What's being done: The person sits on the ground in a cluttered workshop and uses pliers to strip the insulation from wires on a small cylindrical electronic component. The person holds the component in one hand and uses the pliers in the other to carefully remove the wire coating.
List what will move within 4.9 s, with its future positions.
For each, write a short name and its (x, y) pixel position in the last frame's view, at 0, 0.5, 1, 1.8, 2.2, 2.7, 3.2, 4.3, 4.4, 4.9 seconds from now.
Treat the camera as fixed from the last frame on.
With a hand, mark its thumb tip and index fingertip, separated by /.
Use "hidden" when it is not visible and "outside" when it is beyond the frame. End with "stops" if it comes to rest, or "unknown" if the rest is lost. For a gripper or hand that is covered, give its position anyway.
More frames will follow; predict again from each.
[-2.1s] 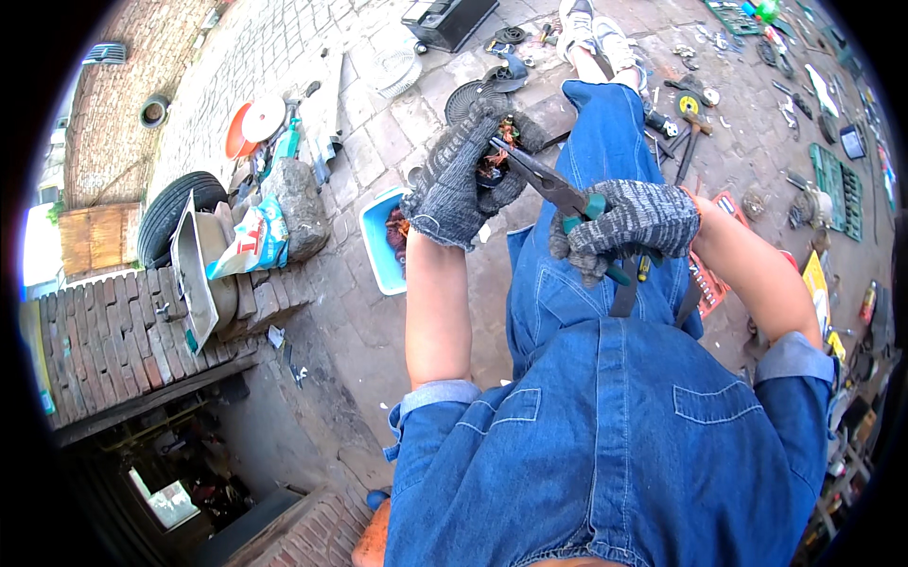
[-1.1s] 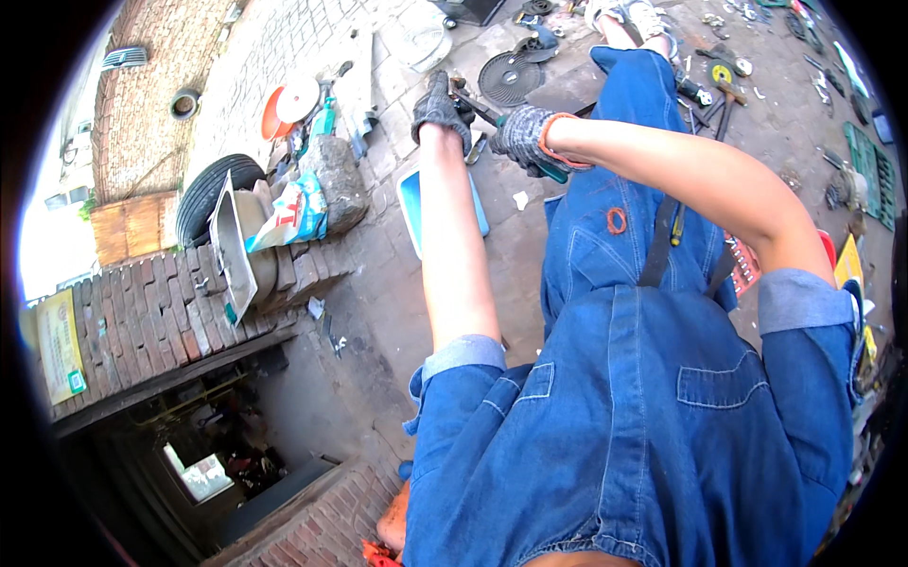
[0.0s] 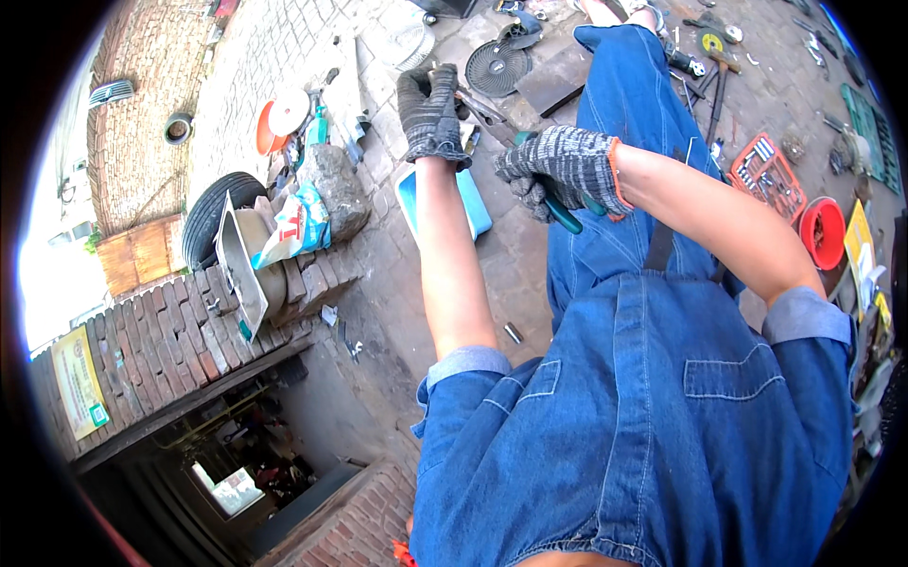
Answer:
green-handled needle-nose pliers: (511, 137) (557, 143) (536, 160) (615, 194) (657, 212) (691, 202) (689, 147) (688, 109) (676, 111) (621, 95)
small cylindrical motor armature: (451, 94) (465, 78) (474, 73) (443, 143) (530, 157) (493, 157) (607, 201) (579, 167) (596, 165) (519, 176)
bunch of thin copper wire strands: hidden (481, 93) (482, 98) (526, 135) (589, 175) (544, 174) (637, 198) (637, 167) (633, 157) (587, 164)
left hand: (444, 67)/(442, 72) (475, 99)/(465, 64) (484, 73)/(464, 64) (447, 151)/(457, 136) (538, 171)/(557, 161) (509, 165)/(519, 156) (614, 229)/(627, 227) (601, 175)/(611, 171) (616, 174)/(623, 171) (538, 179)/(556, 179)
right hand: (496, 166)/(513, 177) (553, 178)/(566, 197) (518, 191)/(534, 209) (610, 231)/(620, 222) (658, 242)/(661, 227) (683, 237)/(679, 217) (647, 198)/(648, 175) (648, 138)/(655, 123) (638, 139)/(645, 120) (592, 127)/(594, 110)

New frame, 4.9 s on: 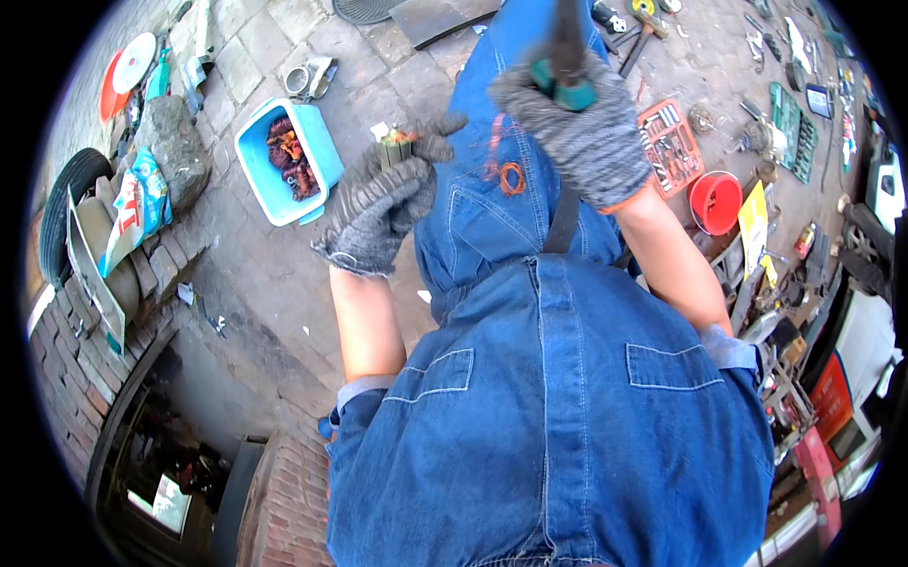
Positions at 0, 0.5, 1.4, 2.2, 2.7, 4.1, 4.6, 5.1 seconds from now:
green-handled needle-nose pliers: (567, 60) (500, 36) (599, 65) (591, 93) (606, 101) (566, 114) (572, 113) (600, 110)
small cylindrical motor armature: (394, 152) (370, 168) (409, 126) (482, 130) (491, 110) (456, 124) (406, 159) (457, 158)
bunch of thin copper wire strands: (495, 142) (425, 127) (519, 133) (532, 133) (535, 128) (527, 126) (511, 125) (522, 127)
left hand: (423, 161)/(445, 152) (391, 176)/(409, 167) (434, 143)/(448, 133) (495, 153)/(511, 150) (506, 136)/(509, 135) (465, 140)/(484, 150) (423, 175)/(445, 174) (478, 173)/(497, 159)
right hand: (512, 93)/(519, 70) (448, 74)/(464, 54) (537, 96)/(553, 83) (542, 109)/(560, 99) (557, 125)/(571, 109) (530, 146)/(530, 139) (539, 149)/(532, 137) (573, 142)/(559, 133)

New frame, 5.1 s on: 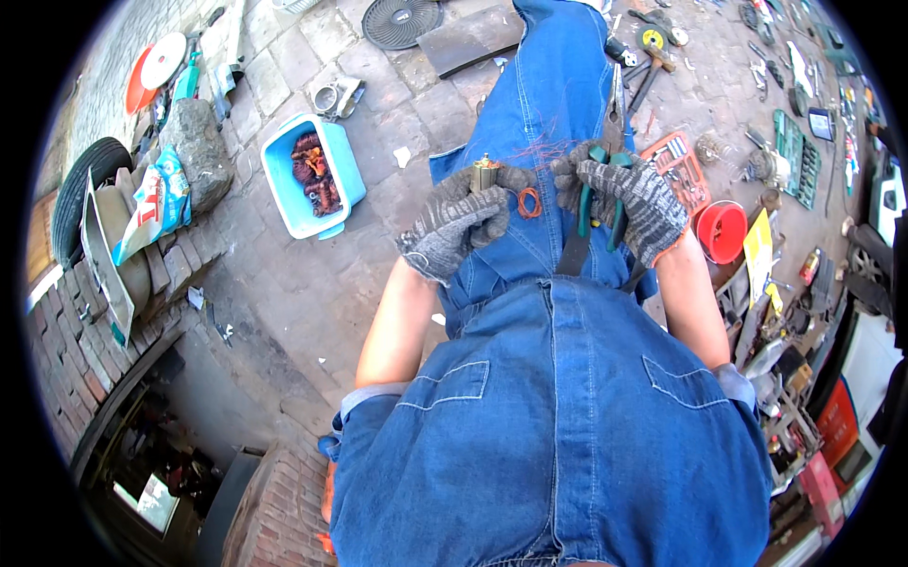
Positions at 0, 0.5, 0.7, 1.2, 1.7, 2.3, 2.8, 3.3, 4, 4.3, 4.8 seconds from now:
green-handled needle-nose pliers: (611, 139) (595, 218) (585, 217) (568, 233) (574, 229) (570, 228) (561, 196) (564, 211) (563, 208) (571, 209) (562, 185)
small cylindrical motor armature: (482, 179) (488, 200) (477, 207) (486, 205) (500, 201) (490, 195) (480, 195) (484, 186) (478, 180) (476, 177) (471, 171)
left hand: (501, 193)/(518, 182) (491, 204)/(523, 193) (453, 171)/(515, 177) (471, 164)/(520, 174) (491, 167)/(518, 174) (474, 156)/(506, 176) (452, 161)/(500, 178) (483, 191)/(494, 152) (491, 190)/(474, 187) (475, 218)/(485, 178) (460, 145)/(499, 150)
right hand: (587, 168)/(574, 160) (582, 261)/(566, 221) (577, 265)/(562, 227) (581, 283)/(567, 258) (591, 280)/(573, 259) (569, 271)/(565, 247) (576, 200)/(558, 164) (567, 252)/(551, 217) (577, 239)/(579, 207) (585, 230)/(580, 196) (573, 209)/(570, 170)

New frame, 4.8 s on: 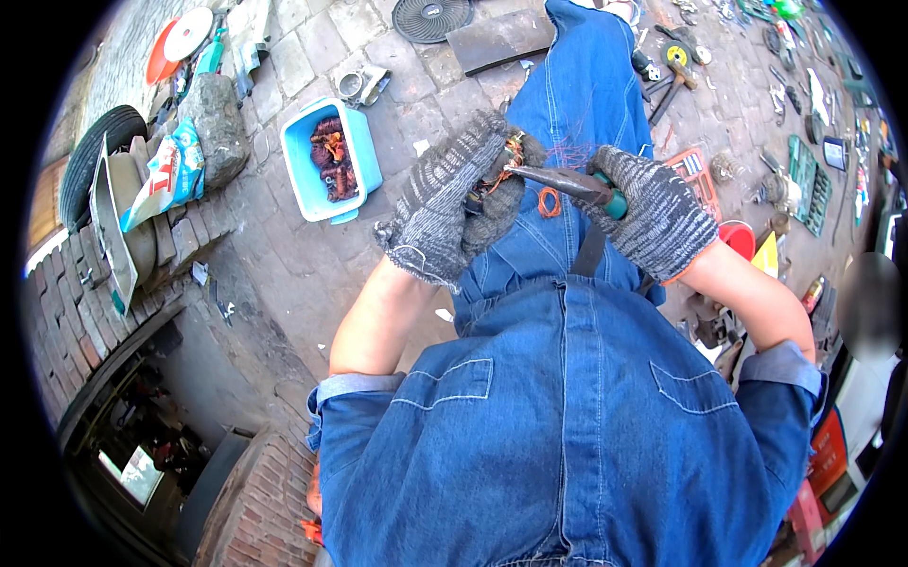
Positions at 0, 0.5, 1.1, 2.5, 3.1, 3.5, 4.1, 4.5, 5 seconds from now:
green-handled needle-nose pliers: (583, 187) (599, 188) (584, 200) (366, 138) (401, 130) (393, 133) (465, 168) (474, 188) (425, 146)
small cylindrical motor armature: (501, 163) (528, 187) (503, 167) (332, 111) (349, 128) (350, 115) (369, 149) (380, 165) (330, 131)
left hand: (494, 135)/(529, 145) (513, 156)/(555, 167) (520, 176)/(521, 168) (317, 70)/(335, 79) (347, 95)/(345, 113) (341, 83)/(352, 97) (347, 112)/(379, 109) (383, 144)/(394, 127) (294, 94)/(336, 85)
right hand: (592, 211)/(593, 173) (611, 193)/(604, 161) (592, 217)/(590, 192) (360, 163)/(374, 159) (415, 131)/(422, 128) (420, 153)/(422, 150) (464, 206)/(469, 174) (486, 243)/(479, 216) (417, 181)/(435, 153)

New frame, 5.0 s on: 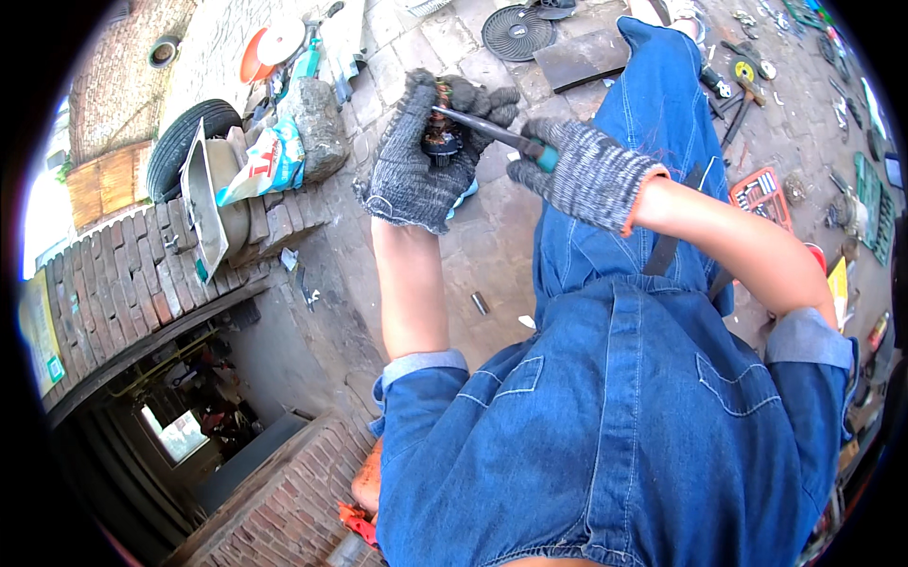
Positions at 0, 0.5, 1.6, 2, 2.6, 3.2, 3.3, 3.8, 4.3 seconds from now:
green-handled needle-nose pliers: (519, 143) (463, 109) (513, 147) (510, 151) (511, 163) (512, 175) (508, 176) (508, 183) (513, 201)
small cylindrical motor armature: (441, 120) (412, 128) (414, 152) (421, 158) (430, 148) (414, 155) (417, 153) (431, 160) (428, 176)
left hand: (412, 88)/(446, 85) (363, 103)/(396, 93) (384, 121)/(414, 122) (405, 123)/(429, 125) (403, 113)/(436, 125) (389, 122)/(424, 130) (394, 124)/(427, 129) (414, 128)/(442, 130) (406, 147)/(435, 137)
right hand: (512, 171)/(527, 151) (488, 116)/(485, 92) (515, 173)/(522, 143) (515, 177)/(521, 148) (507, 210)/(510, 215) (531, 226)/(554, 214) (521, 224)/(552, 214) (520, 229)/(543, 233) (536, 244)/(520, 235)

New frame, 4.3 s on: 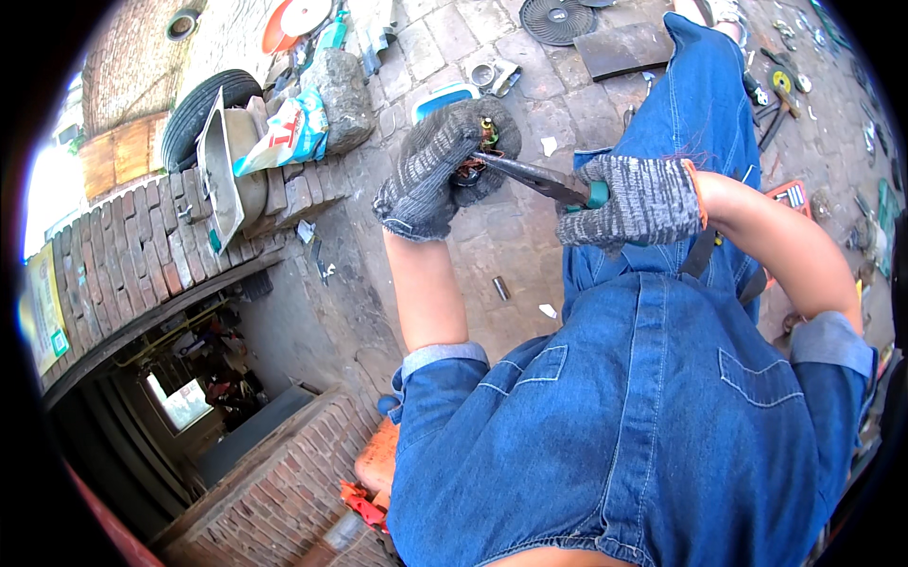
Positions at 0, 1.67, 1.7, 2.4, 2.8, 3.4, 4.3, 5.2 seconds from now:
green-handled needle-nose pliers: (563, 187) (492, 230) (500, 223) (601, 200) (641, 204) (661, 200) (667, 204) (697, 210)
small cylindrical motor armature: (478, 152) hidden hidden (508, 195) (553, 184) (577, 170) (610, 178) (624, 162)
left hand: (459, 118)/(486, 111) (390, 122)/(410, 124) (371, 136)/(391, 137) (495, 167)/(519, 160) (565, 171)/(570, 146) (611, 160)/(591, 135) (647, 169)/(617, 139) (658, 158)/(643, 142)
right hand: (584, 234)/(567, 223) (504, 214)/(510, 210) (514, 217)/(516, 209) (610, 212)/(614, 183) (637, 219)/(646, 191) (647, 210)/(660, 193) (650, 218)/(661, 209) (673, 237)/(668, 224)

